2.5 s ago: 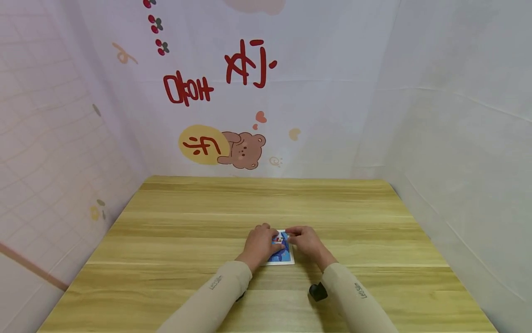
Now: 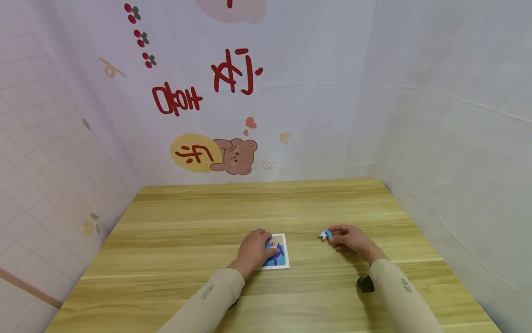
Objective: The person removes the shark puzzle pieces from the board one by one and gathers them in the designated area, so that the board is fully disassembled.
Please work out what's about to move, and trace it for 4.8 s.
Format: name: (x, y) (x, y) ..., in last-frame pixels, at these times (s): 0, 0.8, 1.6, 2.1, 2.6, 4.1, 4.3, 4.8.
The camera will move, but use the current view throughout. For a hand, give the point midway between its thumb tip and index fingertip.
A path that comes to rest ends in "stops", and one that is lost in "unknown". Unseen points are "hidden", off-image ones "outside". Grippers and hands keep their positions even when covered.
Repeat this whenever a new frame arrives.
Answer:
left hand: (275, 246) (275, 246) (270, 245) (262, 248) stops
right hand: (331, 237) (333, 238) (322, 231) (283, 236) (273, 242) stops

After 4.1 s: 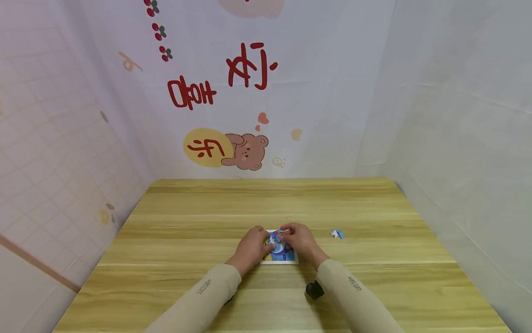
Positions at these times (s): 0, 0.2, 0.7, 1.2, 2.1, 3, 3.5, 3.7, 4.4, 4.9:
blue and red shark-mouth puzzle piece: (278, 236) (279, 236) (280, 234) (296, 230) (324, 227) (324, 236) stops
right hand: (280, 236) (280, 235) (282, 235) (300, 231) (328, 229) (327, 236) (325, 240) (325, 241) (321, 229) (289, 233)

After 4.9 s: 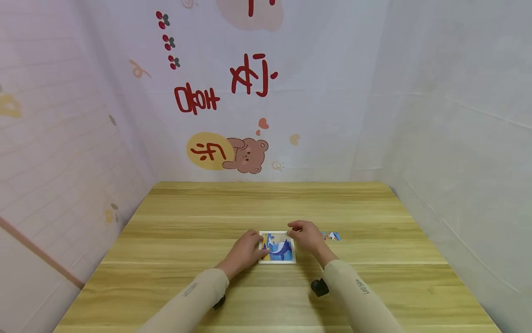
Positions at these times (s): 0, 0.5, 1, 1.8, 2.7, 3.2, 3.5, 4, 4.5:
yellow and blue corner puzzle piece: (268, 238) (268, 238) (268, 238) (268, 237) (267, 236) (267, 236) (269, 234) (281, 227) (295, 224)
right hand: (289, 232) (274, 238) (273, 242) (272, 240) (270, 237) (270, 236) (272, 234) (285, 229) (300, 225)

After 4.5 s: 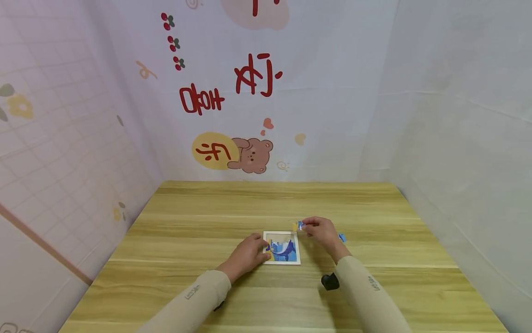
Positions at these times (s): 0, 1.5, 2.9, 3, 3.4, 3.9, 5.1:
yellow and blue corner puzzle piece: (299, 226) (307, 235) hidden hidden hidden (308, 233) (308, 233)
left hand: (268, 253) (268, 253) (279, 247) (281, 248) (284, 251) stops
right hand: (303, 227) (312, 236) (296, 243) (295, 243) stops

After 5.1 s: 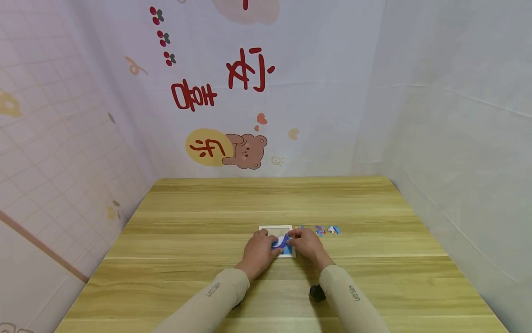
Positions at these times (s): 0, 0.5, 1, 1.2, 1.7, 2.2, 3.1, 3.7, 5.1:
dark blue shark-body puzzle piece: (286, 240) (287, 240) (287, 239) (287, 239) (287, 239) (288, 238) (293, 240) (313, 241) (341, 246)
right hand: (288, 241) (288, 241) (289, 243) (289, 244) (289, 243) (290, 241) (295, 243) (316, 243) (344, 250)

